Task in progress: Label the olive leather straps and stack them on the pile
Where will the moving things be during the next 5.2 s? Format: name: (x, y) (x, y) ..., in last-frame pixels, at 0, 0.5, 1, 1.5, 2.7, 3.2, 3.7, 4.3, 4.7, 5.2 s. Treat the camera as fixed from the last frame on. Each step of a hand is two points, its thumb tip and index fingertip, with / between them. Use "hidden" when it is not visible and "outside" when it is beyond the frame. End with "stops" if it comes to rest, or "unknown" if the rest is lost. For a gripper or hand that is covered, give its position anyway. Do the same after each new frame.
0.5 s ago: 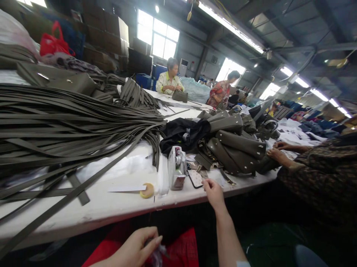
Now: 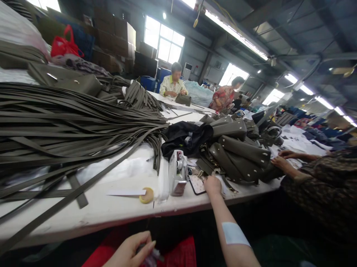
coiled olive strap in clear sleeve: (151, 257) (150, 259) outside outside outside outside outside outside outside outside
white paper label strip: (222, 185) (222, 182) (187, 228) outside (143, 262) (146, 261) outside outside (148, 265) (152, 257)
left hand: (157, 243)/(145, 258) (157, 244)/(146, 257) (159, 241)/(156, 257) (158, 240)/(156, 254) (152, 244)/outside (152, 243)/outside (152, 245)/(157, 256) (151, 240)/(155, 251) (153, 244)/(156, 253) (157, 255)/outside
right hand: (207, 180)/(207, 181) (218, 182)/(216, 181) (206, 221)/(206, 224) (176, 262)/outside (158, 257)/(156, 258) (156, 248)/(156, 260) (183, 258)/outside outside (155, 266)/outside (171, 223)/(167, 226)

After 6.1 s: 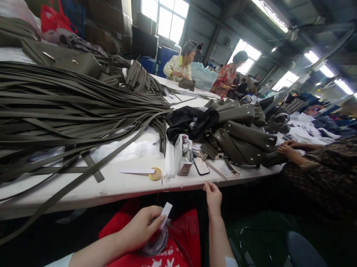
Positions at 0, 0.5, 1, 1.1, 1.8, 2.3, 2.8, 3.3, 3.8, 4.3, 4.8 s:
coiled olive strap in clear sleeve: (156, 239) (158, 241) (159, 231) (158, 232) (158, 234) (161, 235) (156, 214) (157, 209) (160, 207) (160, 195) (160, 193)
white paper label strip: (166, 214) (167, 216) (167, 212) (166, 212) (163, 218) (165, 219) (162, 202) (159, 206) (162, 205) (165, 195) (164, 193)
small piece of clear tape: hidden hidden hidden hidden hidden hidden hidden (187, 163) (193, 164) (193, 166) (183, 180)
left hand: (166, 216)/(161, 228) (168, 218)/(165, 228) (164, 213)/(161, 224) (164, 213)/(160, 225) (164, 220)/(164, 211) (164, 229)/(166, 214) (164, 205)/(165, 204) (162, 204)/(162, 201) (165, 202)/(165, 201) (167, 194)/(167, 188) (164, 193)/(166, 190)
right hand: (206, 182)/(205, 184) (167, 208)/(163, 220) (168, 210)/(164, 215) (167, 209)/(164, 217) (161, 218)/(166, 217) (163, 222)/(170, 219) (168, 212)/(159, 203) (192, 160)/(190, 162) (188, 170)/(187, 173) (187, 170)/(187, 173) (182, 184)/(181, 186)

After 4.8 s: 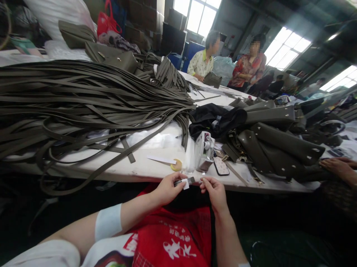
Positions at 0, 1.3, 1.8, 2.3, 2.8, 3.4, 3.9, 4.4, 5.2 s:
coiled olive strap in clear sleeve: (181, 183) (187, 177) (205, 147) (221, 120) hidden hidden hidden hidden hidden
tapered white paper strip: (162, 159) (162, 159) (162, 159) (162, 159) (162, 159) (162, 159) (162, 159) (162, 159) (146, 152)
right hand: (202, 180)/(200, 181) (186, 182)/(179, 187) unknown

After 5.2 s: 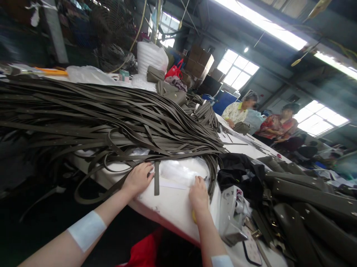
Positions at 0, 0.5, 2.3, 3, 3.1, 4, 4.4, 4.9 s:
long clear plastic sleeve: hidden hidden hidden hidden outside (176, 250) (191, 239) (200, 231)
left hand: (153, 173)/(153, 168) (152, 172)/(153, 168) (143, 195)/(149, 182) unknown
right hand: (196, 185)/(196, 176) (191, 165)/(193, 158) unknown

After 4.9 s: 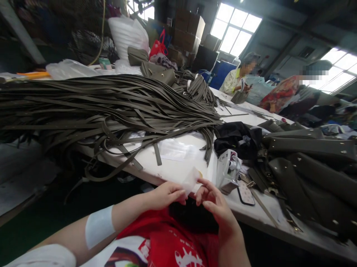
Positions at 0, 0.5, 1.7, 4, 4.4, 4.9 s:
long clear plastic sleeve: (191, 182) (183, 191) (163, 183) hidden (141, 226) (135, 226)
left hand: (186, 192)/(186, 202) (182, 206)/(180, 203) (166, 185)/(163, 193) unknown
right hand: (204, 202)/(197, 181) (190, 186)/(192, 194) (165, 183)/(168, 186) unknown

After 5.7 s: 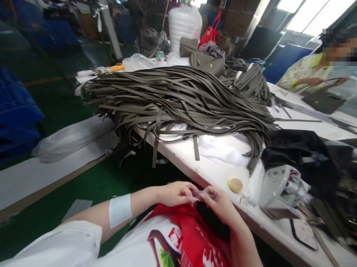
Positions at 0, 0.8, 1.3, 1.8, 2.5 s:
long clear plastic sleeve: (197, 195) (211, 213) (224, 204) (252, 228) (199, 221)
left hand: (190, 201)/(191, 207) (203, 209)/(205, 217) (227, 212)/(224, 220) (260, 242)/(250, 247) (200, 229)/(201, 240)
right hand: (202, 194)/(205, 200) (220, 210)/(218, 214) (231, 203)/(233, 208) (258, 222)/(256, 222) (201, 216)/(196, 213)

